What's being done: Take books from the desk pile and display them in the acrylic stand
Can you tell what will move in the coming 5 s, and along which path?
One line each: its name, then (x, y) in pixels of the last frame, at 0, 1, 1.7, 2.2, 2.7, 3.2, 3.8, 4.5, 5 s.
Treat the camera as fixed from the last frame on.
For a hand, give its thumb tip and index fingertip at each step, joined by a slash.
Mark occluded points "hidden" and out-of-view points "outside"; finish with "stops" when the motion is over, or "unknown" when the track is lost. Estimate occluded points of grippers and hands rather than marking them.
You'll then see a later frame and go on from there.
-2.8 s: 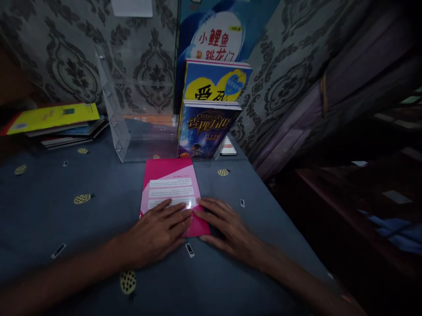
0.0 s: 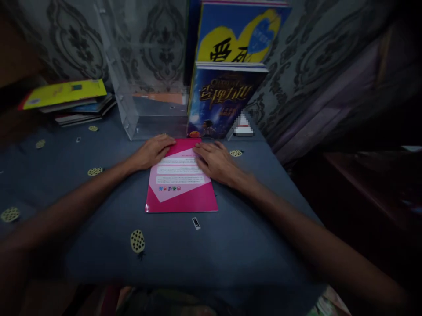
pink picture puzzle book: (181, 173) (179, 175) (182, 173) (190, 171) (193, 168) (189, 171) (182, 205) (181, 229) (186, 156)
left hand: (171, 150)/(180, 147) (169, 146)/(177, 144) (195, 162)/(210, 158) (195, 217)/(205, 183) (195, 205)/(200, 197) (194, 208)/(200, 197) (153, 276)/(172, 210) (140, 263)/(167, 239) (114, 91)/(141, 125)
right hand: (194, 158)/(189, 152) (183, 218)/(171, 194) (193, 216)/(181, 189) (211, 198)/(195, 191) (212, 193)/(201, 190) (217, 221)/(196, 194) (226, 287)/(196, 238) (244, 313)/(204, 237) (208, 181)/(198, 181)

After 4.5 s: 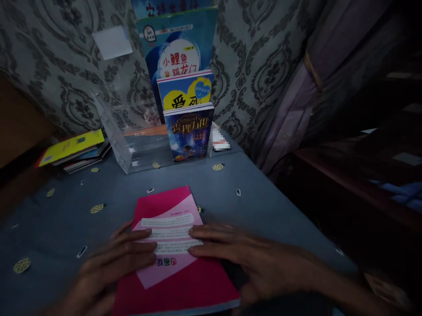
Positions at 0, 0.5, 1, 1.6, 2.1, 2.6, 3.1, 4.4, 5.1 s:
pink picture puzzle book: (170, 246) (161, 183) (162, 200) (168, 211) (167, 211) (160, 207) (157, 217) (155, 218) (164, 199)
left hand: (136, 284)/(158, 257) (103, 159)/(122, 171) (139, 170)/(133, 158) (148, 190)/(153, 184) (172, 181)/(182, 177) (186, 187)/(183, 182) (190, 205)/(193, 197) (192, 203)/(188, 205) (181, 182)/(181, 173)
right hand: outside/(191, 250) (187, 199)/(182, 200) (178, 201)/(185, 200) (189, 201)/(191, 198) (190, 198)/(190, 197) (188, 204)/(180, 203) (200, 177)/(201, 188) (195, 190)/(192, 194) (184, 178)/(176, 172)

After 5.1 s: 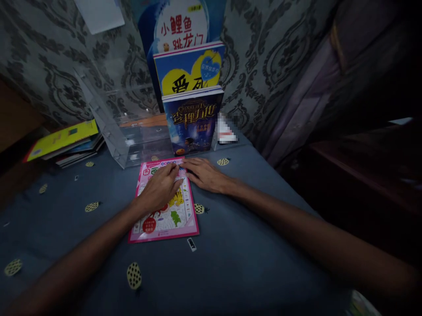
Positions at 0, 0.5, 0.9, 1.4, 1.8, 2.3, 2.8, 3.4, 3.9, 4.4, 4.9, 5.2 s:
left hand: (182, 179)/(182, 169) (182, 182)/(185, 176) (194, 231)/(191, 221) (192, 227)/(186, 229) unknown
right hand: (186, 174)/(177, 167) (184, 171)/(176, 163) (183, 171)/(177, 165) (188, 185)/(177, 183) (200, 213)/(188, 203) (201, 233)/(188, 229) (144, 216)/(137, 209) (144, 263)/(133, 235) (170, 178)/(169, 164) (177, 177)/(176, 164) (177, 177)/(176, 164) (176, 178)/(179, 153)

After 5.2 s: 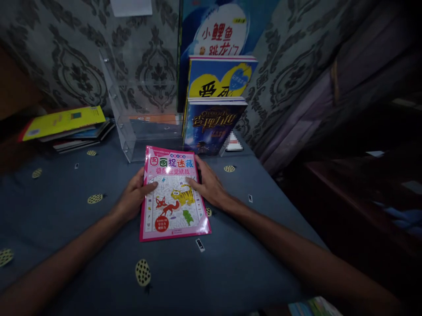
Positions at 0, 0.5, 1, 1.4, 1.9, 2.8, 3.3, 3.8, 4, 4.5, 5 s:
pink picture puzzle book: (173, 191) (172, 187) (172, 187) (173, 185) (179, 196) (179, 206) (179, 205) (177, 203) (178, 204) (179, 202) (172, 194)
left hand: (163, 183)/(158, 169) (159, 187)/(159, 169) (157, 191)/(163, 175) (158, 191)/(162, 173) (156, 199)/(170, 184) (151, 202)/(171, 192) (154, 195)/(165, 182) (162, 218)/(176, 195) (187, 236)/(204, 213) (219, 268)/(234, 236) (170, 184)/(173, 169)
right hand: (186, 179)/(191, 154) (188, 192)/(187, 185) (187, 191)/(185, 184) (188, 188)/(186, 183) (203, 187)/(191, 176) (178, 177)/(169, 168) (189, 175)/(181, 166) (189, 176)/(182, 166) (189, 175)/(181, 165) (189, 174)/(181, 166) (186, 177)/(181, 164)

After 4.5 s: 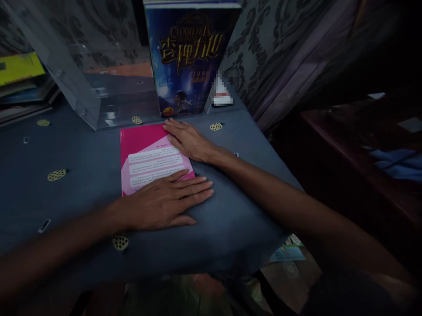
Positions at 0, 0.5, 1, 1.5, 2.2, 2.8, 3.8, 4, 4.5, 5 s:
pink picture puzzle book: (157, 167) (151, 161) (157, 162) (155, 164) (158, 165) (157, 208) (155, 160) (174, 125) (161, 170) (148, 173)
left hand: (199, 224)/(216, 194) (144, 149)/(149, 132) (147, 149)/(148, 134) (142, 150)/(146, 137) (143, 150)/(141, 135) (150, 178)/(163, 164) unknown
right hand: (168, 136)/(159, 127) (165, 139)/(159, 126) (166, 138)/(155, 130) (149, 177)/(137, 161) (171, 153)/(163, 140) (194, 256)/(175, 204) unknown

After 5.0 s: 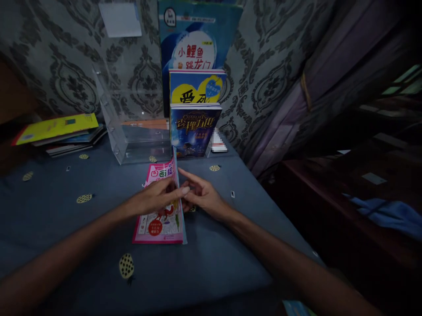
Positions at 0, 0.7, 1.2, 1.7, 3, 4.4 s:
pink picture puzzle book: (160, 201) (165, 200) (173, 197) (180, 196) (177, 193) (178, 200)
left hand: (189, 192)/(177, 196) (181, 196)/(184, 198) (160, 181)/(162, 173) (160, 182)/(159, 171) (183, 242)/(189, 209) (171, 184)/(174, 170)
right hand: (180, 194)/(176, 168) (186, 178)/(178, 179) (185, 186)/(181, 177) (166, 179)/(155, 171) (187, 189)/(183, 176) (175, 178)/(170, 168)

